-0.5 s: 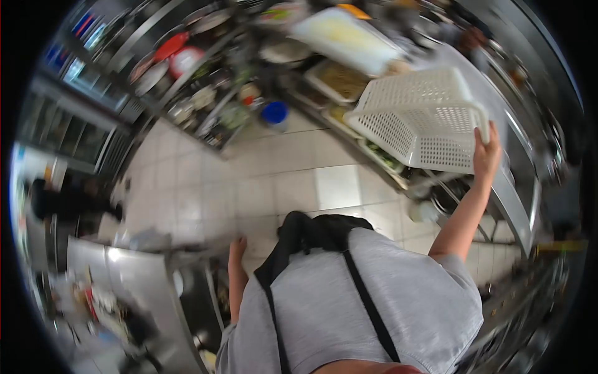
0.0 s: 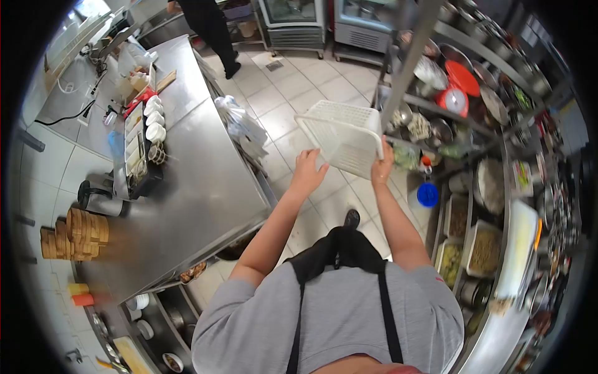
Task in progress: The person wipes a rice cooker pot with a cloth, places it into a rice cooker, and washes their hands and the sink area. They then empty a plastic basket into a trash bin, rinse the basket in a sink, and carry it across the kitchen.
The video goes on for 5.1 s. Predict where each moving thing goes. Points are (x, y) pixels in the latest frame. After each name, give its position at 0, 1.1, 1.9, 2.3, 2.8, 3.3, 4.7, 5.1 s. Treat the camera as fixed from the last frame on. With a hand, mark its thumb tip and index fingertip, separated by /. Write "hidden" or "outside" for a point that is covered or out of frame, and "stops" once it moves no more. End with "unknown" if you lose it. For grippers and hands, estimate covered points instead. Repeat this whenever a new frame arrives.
white plastic basket: (342, 137) (310, 42) (260, 28) (225, 22) (207, 24) (178, 38) (142, 60) (135, 65)
left hand: (325, 166)/(318, 150) (226, 54)/(226, 55) (214, 37)/(213, 39) (194, 27)/(194, 29) (186, 23)/(186, 24) (162, 35)/(162, 37) (138, 67)/(141, 69) (141, 74)/(144, 75)
right hand: (381, 155)/(385, 137) (324, 49)/(319, 51) (274, 28)/(272, 33) (238, 19)/(236, 22) (216, 19)/(215, 22) (182, 30)/(183, 32) (144, 54)/(146, 55) (138, 60)/(139, 62)

